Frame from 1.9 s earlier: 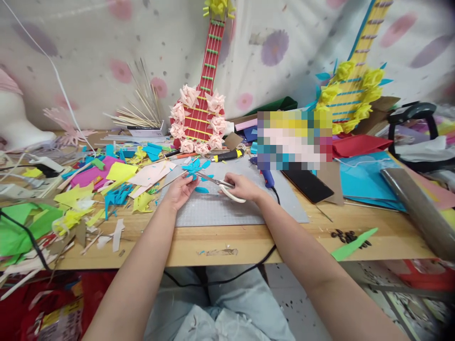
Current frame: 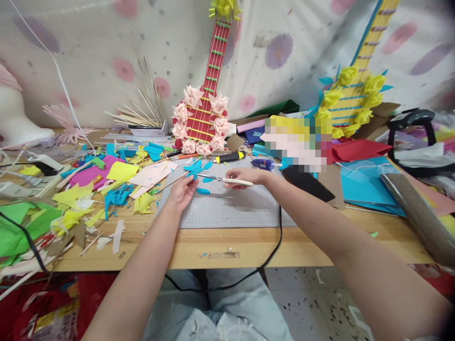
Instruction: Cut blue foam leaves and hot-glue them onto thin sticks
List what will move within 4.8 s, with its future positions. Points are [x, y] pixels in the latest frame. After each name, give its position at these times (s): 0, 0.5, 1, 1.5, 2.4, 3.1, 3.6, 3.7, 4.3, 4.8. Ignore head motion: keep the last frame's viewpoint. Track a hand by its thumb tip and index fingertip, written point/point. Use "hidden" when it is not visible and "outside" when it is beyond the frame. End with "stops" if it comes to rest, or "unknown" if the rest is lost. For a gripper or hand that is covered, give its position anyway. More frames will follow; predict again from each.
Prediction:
white-handled scissors: [225, 180] [225, 180] [225, 181] [224, 180] [227, 180] [221, 169] [220, 174] [220, 173] [222, 172] [223, 176]
left hand: [193, 177]/[190, 176] [193, 177]/[191, 176] [196, 178]/[194, 176] [195, 177]/[191, 176] [200, 179]/[194, 176] [201, 179]/[191, 175] [203, 180]/[197, 173] [202, 177]/[197, 172] [178, 167]/[189, 169] [203, 182]/[199, 169]
right hand: [223, 188]/[231, 183] [224, 188]/[232, 184] [222, 188]/[230, 184] [221, 187]/[230, 183] [224, 188]/[233, 182] [213, 181]/[223, 175] [212, 185]/[222, 176] [213, 185]/[222, 176] [215, 185]/[222, 177] [215, 185]/[219, 181]

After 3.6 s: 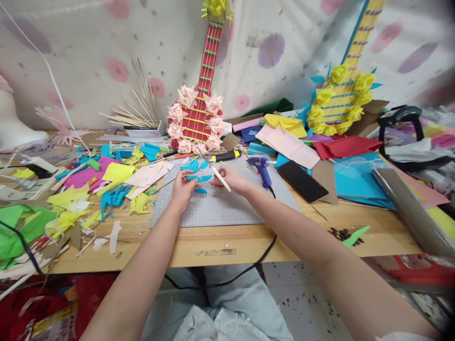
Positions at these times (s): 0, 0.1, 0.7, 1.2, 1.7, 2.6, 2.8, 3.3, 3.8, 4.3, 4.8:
white-handled scissors: [216, 172] [216, 172] [217, 171] [218, 175] [217, 176] [221, 183] [221, 182] [221, 182] [221, 181] [223, 182] [225, 178]
left hand: [199, 179]/[192, 172] [198, 177]/[193, 171] [174, 167]/[185, 168] [198, 181]/[195, 168] [199, 179]/[194, 172] [195, 175]/[191, 174] [195, 175]/[191, 174] [196, 177]/[191, 175] [197, 177]/[191, 174] [198, 179]/[191, 174] [201, 181]/[193, 175]
right hand: [208, 184]/[218, 175] [209, 184]/[218, 175] [210, 184]/[218, 176] [210, 184]/[215, 180] [209, 184]/[213, 181] [219, 192]/[226, 188] [219, 191]/[226, 187] [219, 190]/[227, 187] [219, 190]/[228, 185] [220, 191]/[229, 185] [222, 186]/[231, 181]

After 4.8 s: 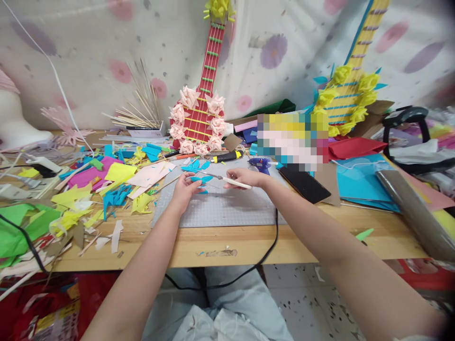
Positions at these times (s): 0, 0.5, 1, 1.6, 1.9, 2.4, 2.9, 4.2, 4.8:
white-handled scissors: [226, 179] [226, 179] [211, 170] [209, 171] [218, 179] [218, 188] [218, 188] [222, 178] [220, 176]
blue foam leaf: [196, 179] [190, 174] [203, 179] [201, 177] [200, 178] [202, 181] [202, 181] [203, 182] [209, 180]
left hand: [202, 182]/[194, 175] [194, 177]/[187, 171] [198, 182]/[201, 177] [206, 181]/[202, 180] [199, 176]/[193, 177] [203, 179]/[199, 180] [202, 180]/[200, 180] [203, 178]/[195, 181] [211, 185]/[212, 178]
right hand: [223, 187]/[232, 182] [221, 185]/[230, 181] [203, 183]/[212, 169] [199, 176]/[211, 170] [213, 186]/[220, 179] [211, 197]/[219, 189] [211, 197]/[220, 190] [212, 185]/[220, 184] [214, 185]/[215, 182]

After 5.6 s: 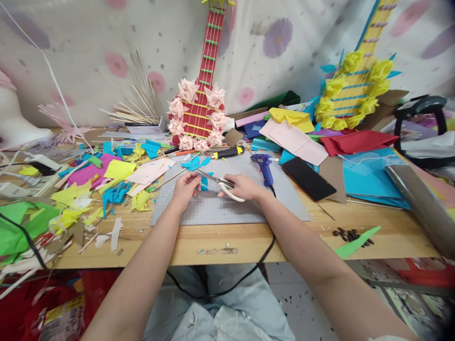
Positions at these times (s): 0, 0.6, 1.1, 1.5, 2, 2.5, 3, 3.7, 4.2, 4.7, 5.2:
white-handled scissors: [222, 185] [221, 185] [221, 185] [220, 184] [219, 184] [224, 178] [216, 166] [223, 175] [218, 183] stops
blue foam leaf: [202, 176] [203, 179] [204, 180] [206, 180] [209, 183] [208, 182] [207, 179] [198, 178] stops
right hand: [219, 195]/[226, 189] [217, 196]/[226, 190] [217, 195]/[226, 189] [216, 196]/[224, 189] [214, 196]/[223, 187] [214, 186]/[223, 182] [204, 178]/[212, 171] [215, 182]/[223, 178] [212, 193]/[220, 185] stops

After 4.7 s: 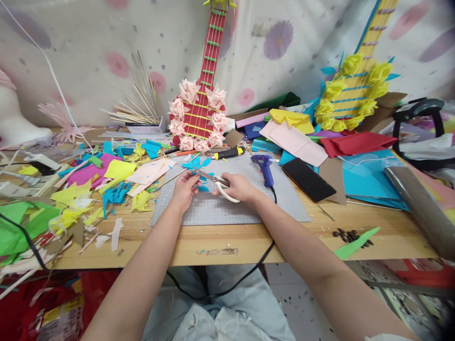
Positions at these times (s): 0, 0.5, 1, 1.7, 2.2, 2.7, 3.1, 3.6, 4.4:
white-handled scissors: [218, 184] [219, 183] [229, 174] [239, 166] [240, 166] [234, 170] [223, 174] [236, 166] [223, 179]
blue foam leaf: [201, 177] [202, 177] [201, 177] [218, 183] [226, 182] [226, 182] [226, 182] [226, 182] hidden
blue foam leaf: [203, 189] [203, 189] [203, 189] [203, 189] [203, 189] [204, 189] [215, 182] [224, 167] [196, 173]
left hand: [201, 176]/[197, 175] [202, 177]/[197, 175] [200, 174]/[195, 174] [217, 180]/[215, 174] [209, 175]/[209, 173] [200, 192]/[201, 187] [211, 186]/[212, 180] [210, 168]/[206, 167] [193, 174]/[186, 165]
right hand: [213, 192]/[222, 187] [214, 193]/[224, 187] [224, 180]/[232, 180] [233, 167]/[240, 172] [235, 166]/[240, 171] [230, 170]/[235, 174] [215, 183]/[220, 175] [224, 165]/[231, 165] [217, 184]/[224, 180]

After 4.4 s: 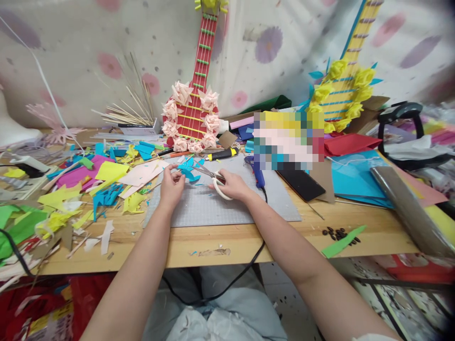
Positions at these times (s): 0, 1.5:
blue foam leaf: [187, 174] [195, 180]
left hand: [186, 176]/[179, 166] [194, 178]/[192, 177]

